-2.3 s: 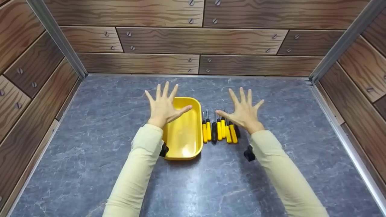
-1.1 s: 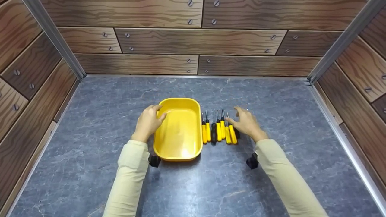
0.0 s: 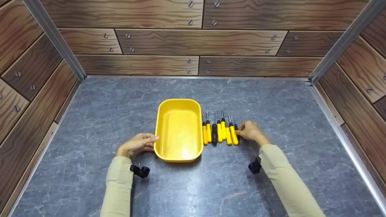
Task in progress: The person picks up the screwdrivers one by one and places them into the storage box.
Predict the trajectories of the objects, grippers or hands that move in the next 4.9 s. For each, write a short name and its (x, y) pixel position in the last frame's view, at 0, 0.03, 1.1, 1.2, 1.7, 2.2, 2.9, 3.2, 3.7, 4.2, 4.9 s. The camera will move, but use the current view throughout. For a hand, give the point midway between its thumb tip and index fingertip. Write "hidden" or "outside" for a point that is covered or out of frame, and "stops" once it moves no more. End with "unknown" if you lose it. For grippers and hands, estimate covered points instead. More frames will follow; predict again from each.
small black screwdriver: (236, 129) (236, 129) (236, 129) (237, 128) (238, 126) (232, 123) (226, 121) (222, 118) (216, 118) (211, 116) (203, 114)
right hand: (242, 135) (242, 135) (242, 135) (243, 135) (243, 133) (238, 130) (230, 127) (227, 126) (222, 125) (216, 123) (209, 122)

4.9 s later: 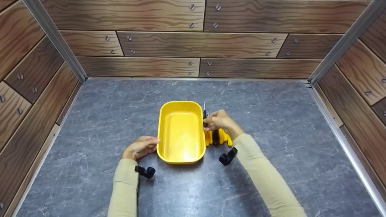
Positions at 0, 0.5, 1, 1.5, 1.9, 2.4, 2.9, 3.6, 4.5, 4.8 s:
small black screwdriver: (205, 117) (201, 117) (198, 117) (191, 118) (188, 120) (180, 124) (178, 125) (175, 131) (172, 134) (170, 136)
yellow plastic storage box: (181, 132) (181, 132) (181, 132) (181, 132) (181, 132) (181, 132) (181, 133) (183, 140) stops
right hand: (210, 124) (206, 125) (202, 125) (196, 124) (193, 126) (186, 130) (184, 131) (182, 135) (177, 139) (177, 141)

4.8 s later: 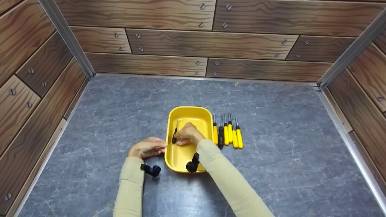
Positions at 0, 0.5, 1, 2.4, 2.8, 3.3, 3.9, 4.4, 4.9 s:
left hand: (174, 148) (174, 148) (174, 147) (175, 141) stops
right hand: (182, 140) (184, 138) (186, 136) (194, 133) (199, 131) (205, 129) (213, 129) (222, 131) (231, 133)

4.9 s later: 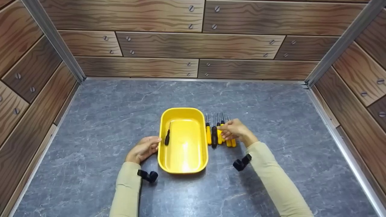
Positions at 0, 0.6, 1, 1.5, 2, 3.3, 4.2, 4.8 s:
yellow-handled screwdriver: (233, 142) (233, 142) (233, 142) (233, 142) (233, 142) (233, 133) stops
right hand: (224, 132) (231, 134) (235, 135) (237, 138) (237, 139) (238, 136) stops

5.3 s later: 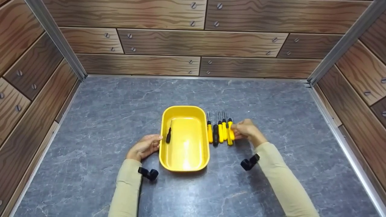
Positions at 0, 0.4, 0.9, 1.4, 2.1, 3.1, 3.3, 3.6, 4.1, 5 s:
yellow-handled screwdriver: (231, 128) (226, 128) (225, 127) (220, 125) (215, 124) (206, 124) (203, 124) (200, 125) (196, 127) (189, 128)
right hand: (235, 132) (231, 131) (230, 131) (226, 130) (221, 128) (212, 129) (210, 129) (207, 130) (202, 131) (196, 132)

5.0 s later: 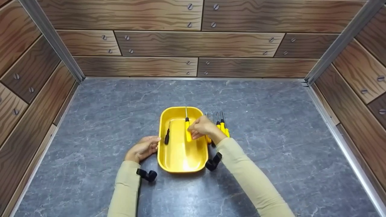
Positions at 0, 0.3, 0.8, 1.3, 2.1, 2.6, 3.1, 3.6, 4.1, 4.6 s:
yellow-handled screwdriver: (188, 128) (185, 130) (183, 132) (179, 133) (175, 136) (174, 137) (171, 138) stops
right hand: (194, 133) (192, 135) (191, 136) (186, 138) (183, 140) (182, 140) (180, 141) (178, 140) (180, 138) (181, 136)

